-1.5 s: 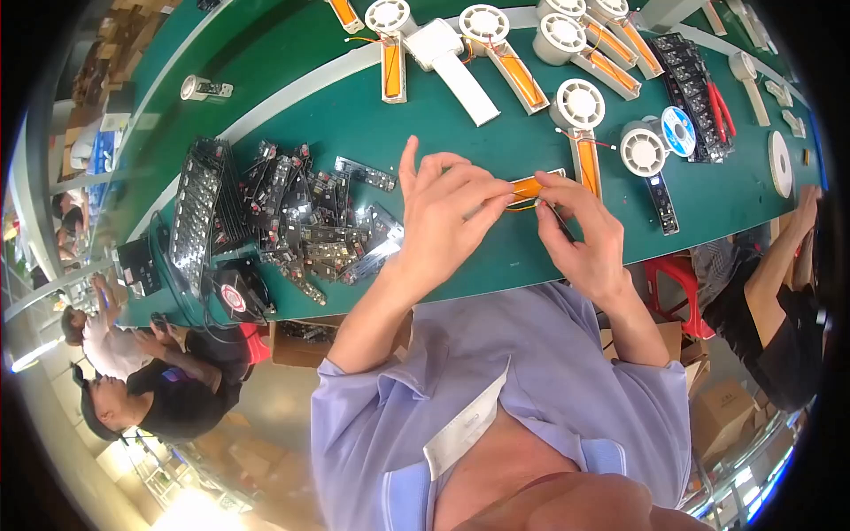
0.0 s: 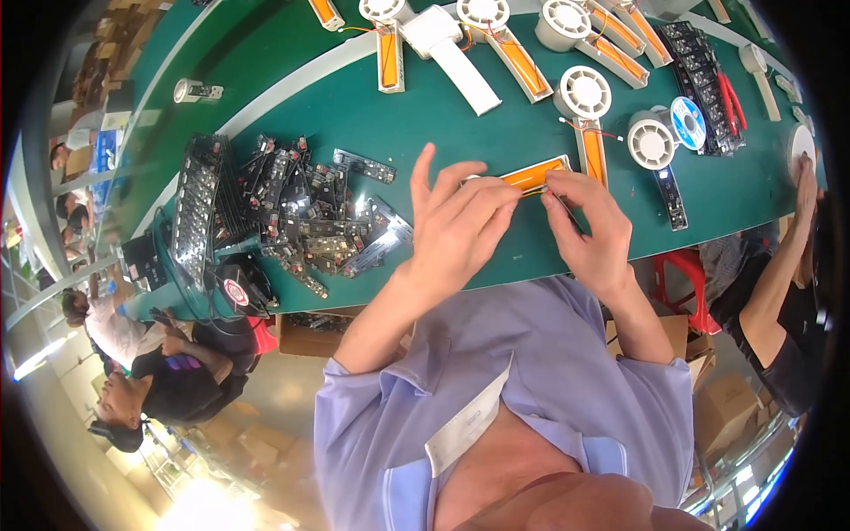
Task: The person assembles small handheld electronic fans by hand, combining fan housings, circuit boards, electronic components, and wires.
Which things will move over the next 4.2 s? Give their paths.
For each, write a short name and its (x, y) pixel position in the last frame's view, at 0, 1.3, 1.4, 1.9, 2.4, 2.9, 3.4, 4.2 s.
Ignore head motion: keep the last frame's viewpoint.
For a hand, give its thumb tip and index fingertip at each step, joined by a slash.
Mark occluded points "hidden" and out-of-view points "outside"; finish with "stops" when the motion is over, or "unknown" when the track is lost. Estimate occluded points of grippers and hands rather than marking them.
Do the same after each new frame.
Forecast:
left hand: (503, 201)/(508, 191) (519, 213)/(530, 157) (513, 209)/(522, 169) (508, 194)/(504, 184) (519, 190)/(518, 182) (520, 193)/(521, 184) (524, 201)/(526, 191) (525, 205)/(527, 195)
right hand: (545, 199)/(553, 180) (543, 215)/(534, 197) (542, 209)/(536, 189) (545, 199)/(549, 178) (540, 191)/(540, 171) (539, 196)/(537, 174) (540, 197)/(539, 179) (542, 199)/(542, 180)

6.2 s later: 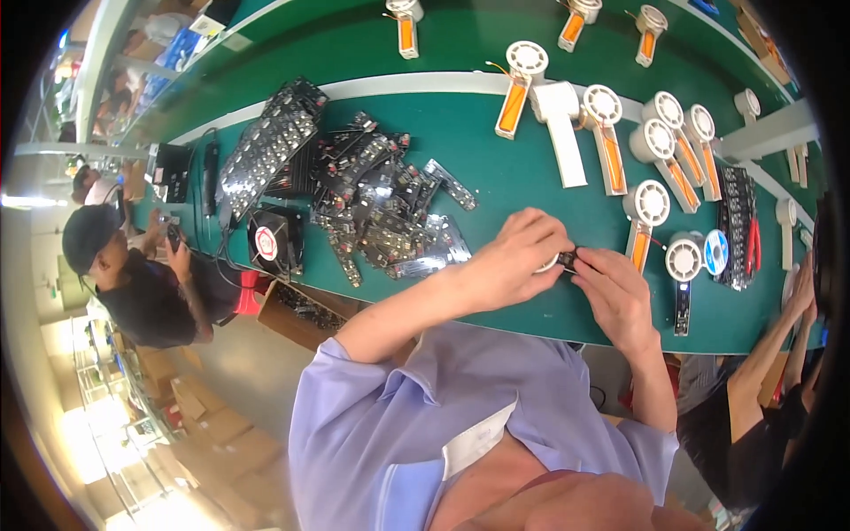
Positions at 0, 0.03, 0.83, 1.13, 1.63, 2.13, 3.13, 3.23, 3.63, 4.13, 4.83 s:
white handheld fan with orange battery: (558, 259) (559, 259) (446, 86) (338, 31) (298, 53) stops
white handheld fan with orange battery: (405, 24) (405, 24) (405, 24) (405, 24) (405, 24) (431, 19) (342, 55) stops
stack of black circuit board panels: (270, 143) (270, 143) (270, 143) (270, 143) (284, 122) (280, 138) (280, 138) (280, 138) (271, 140) (253, 142) (278, 122)
narrow black circuit board: (570, 260) (570, 260) (470, 93) (347, 33) (309, 57) stops
left hand: (555, 269)/(571, 247) (555, 269)/(571, 247) (491, 248)/(485, 227) (388, 203)/(362, 160) (297, 160)/(245, 123) (245, 196)/(209, 189) (271, 279)/(259, 274) (278, 283)/(266, 278) (261, 274)/(258, 267) (255, 252)/(260, 233) (253, 159)/(258, 161)
right hand: (580, 281)/(579, 264) (580, 280)/(580, 263) (483, 107)/(479, 88) (348, 38)/(350, 33) (291, 76)/(296, 74) (431, 34)/(450, 32) (365, 234)/(342, 217) (343, 221)/(326, 202) (272, 172)/(291, 183) (268, 206)/(285, 199) (298, 89)/(325, 80)

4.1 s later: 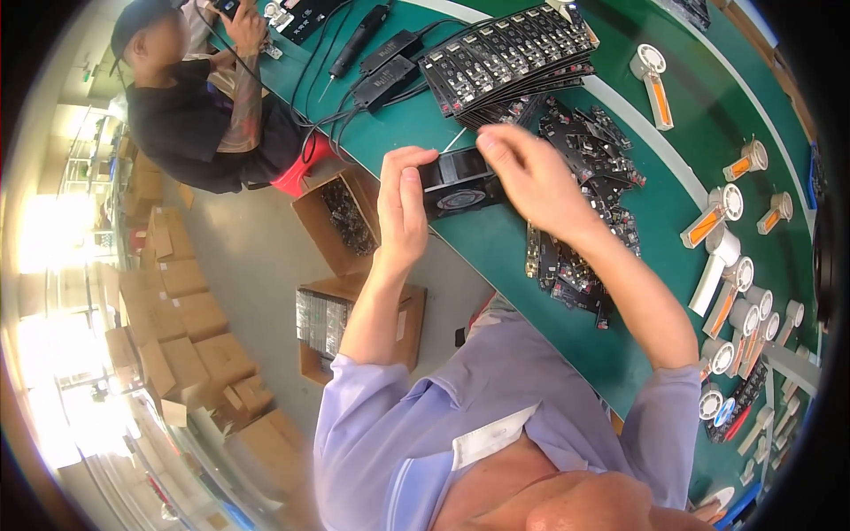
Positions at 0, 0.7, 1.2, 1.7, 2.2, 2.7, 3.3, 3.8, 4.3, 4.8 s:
white handheld fan with orange battery: (653, 82) (653, 82) (651, 77) (650, 342) (681, 371) (656, 322) (645, 350) stops
narrow black circuit board: hidden hidden hidden hidden (681, 344) (624, 375) (640, 387) (653, 384) stops
left hand: (412, 169)/(430, 152) (462, 67)/(447, 68) (531, 210)/(543, 189) (625, 250)/(642, 244) (674, 350)/(689, 339) (622, 328)/(643, 330) (635, 350)/(648, 347) (636, 354)/(647, 353) stops
right hand: (481, 139)/(483, 139) (559, 48)/(573, 59) (634, 107)/(649, 108) (636, 376)/(654, 365) (669, 358)/(709, 339) (619, 391)/(643, 378) (644, 383)/(649, 370) (649, 369)/(663, 358) stops

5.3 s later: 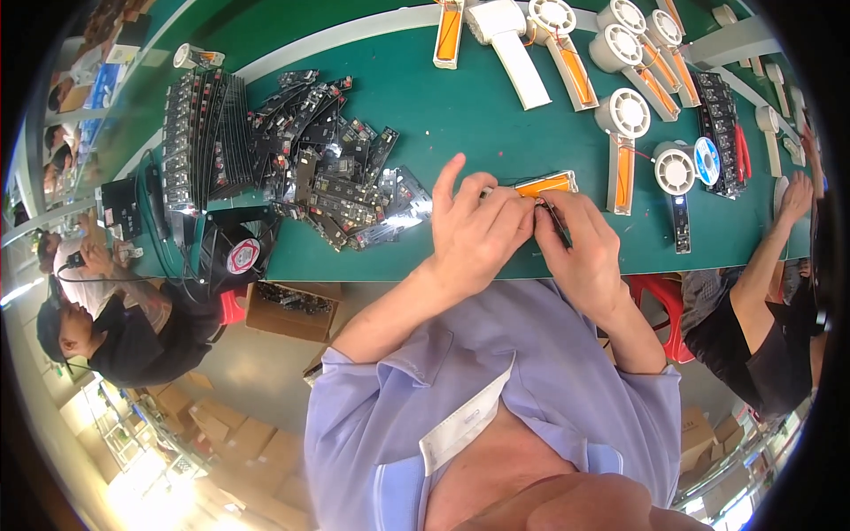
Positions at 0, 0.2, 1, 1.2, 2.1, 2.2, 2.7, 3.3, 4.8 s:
white handheld fan with orange battery: (526, 189) (526, 187) (529, 186) (530, 185) (525, 192) (525, 193) (533, 188) (534, 186) (509, 206)
narrow black circuit board: (558, 224) (554, 222) (557, 212) (559, 214) (570, 215) (570, 213) (563, 229) (558, 229) (525, 203)
left hand: (522, 210)/(524, 204) (520, 205)/(525, 201) (519, 202)/(525, 196) (518, 202)/(524, 197) (516, 218)/(531, 212) (518, 220)/(528, 215) (526, 208)/(529, 202) (523, 205)/(524, 198) (509, 220)/(513, 174)

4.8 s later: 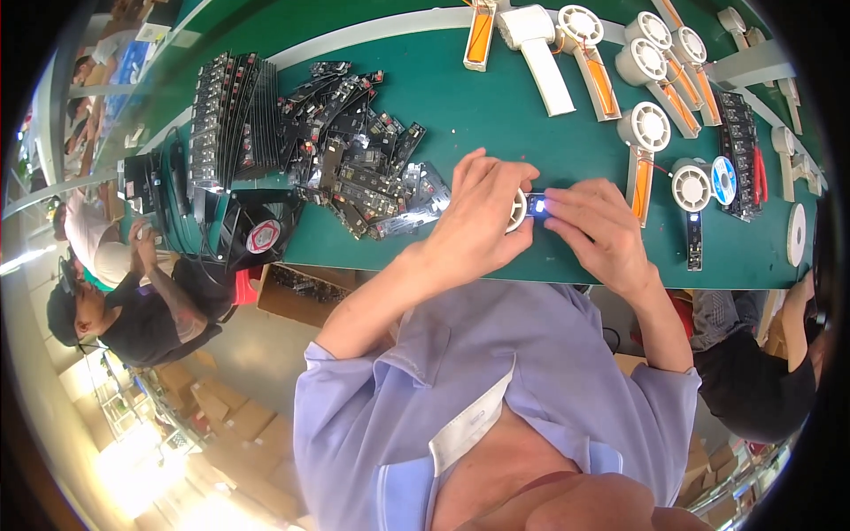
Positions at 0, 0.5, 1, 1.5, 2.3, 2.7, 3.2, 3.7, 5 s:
white handheld fan with orange battery: (526, 207) (505, 182) outside (259, 10) stops
white handheld fan with orange battery: hidden outside outside outside (518, 148) (518, 148) (528, 156) (530, 208) (530, 189)
narrow black circuit board: (542, 206) (534, 189) outside (273, 12) stops
narrow black circuit board: hidden hidden hidden hidden (518, 176) (565, 177) (569, 180) (600, 198) (573, 227)
left hand: (526, 222)/(533, 177) (502, 207)/(498, 175) (429, 203)/(414, 183) (355, 78)/(352, 60) (502, 148)/(508, 142) (467, 164)/(485, 137) (528, 191)/(546, 176) (531, 200)/(532, 185) (540, 208)/(542, 199)
right hand: (556, 224)/(552, 204) (555, 210)/(550, 189) (303, 5)/outside outside (531, 184)/(527, 150) (565, 189)/(570, 170) (564, 189)/(561, 157) (584, 193)/(581, 161) (558, 215)/(567, 192)

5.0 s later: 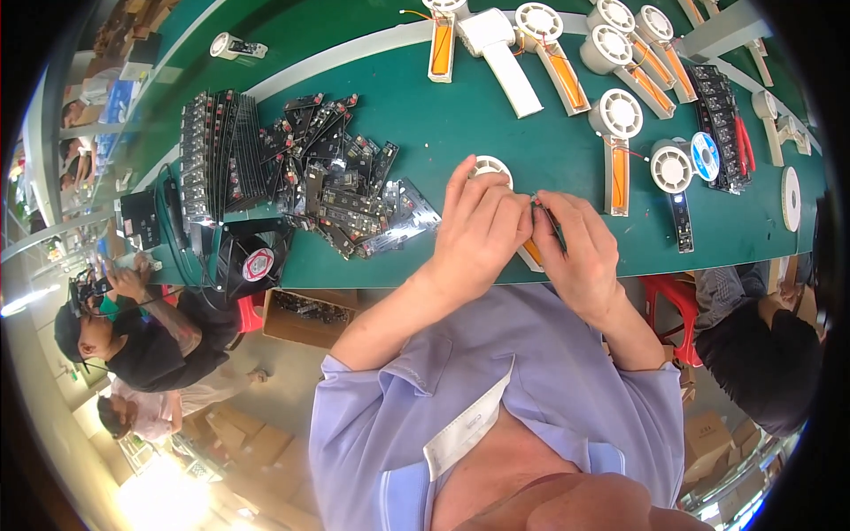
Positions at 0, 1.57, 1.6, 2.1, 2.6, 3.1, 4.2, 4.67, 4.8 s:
white handheld fan with orange battery: (505, 194) (510, 210) (510, 209) (530, 214) (522, 201) (519, 196) (522, 211) (516, 198) (513, 197)
narrow black circuit board: (554, 226) (558, 198) (558, 197) (576, 224) (572, 235) (564, 230) (561, 236) (557, 238) (554, 233)
left hand: (520, 211)/(520, 202) (483, 237)/(507, 221) (481, 236)/(504, 222) (536, 224)/(537, 216) (539, 222)/(539, 213) (535, 220)/(542, 211) (516, 227)/(529, 200) (510, 231)/(523, 214) (505, 230)/(515, 216)
right hand: (539, 215)/(543, 192) (537, 188)/(542, 170) (536, 186)/(542, 169) (561, 215)/(565, 195) (555, 224)/(562, 205) (554, 222)/(561, 199) (543, 236)/(552, 209) stops

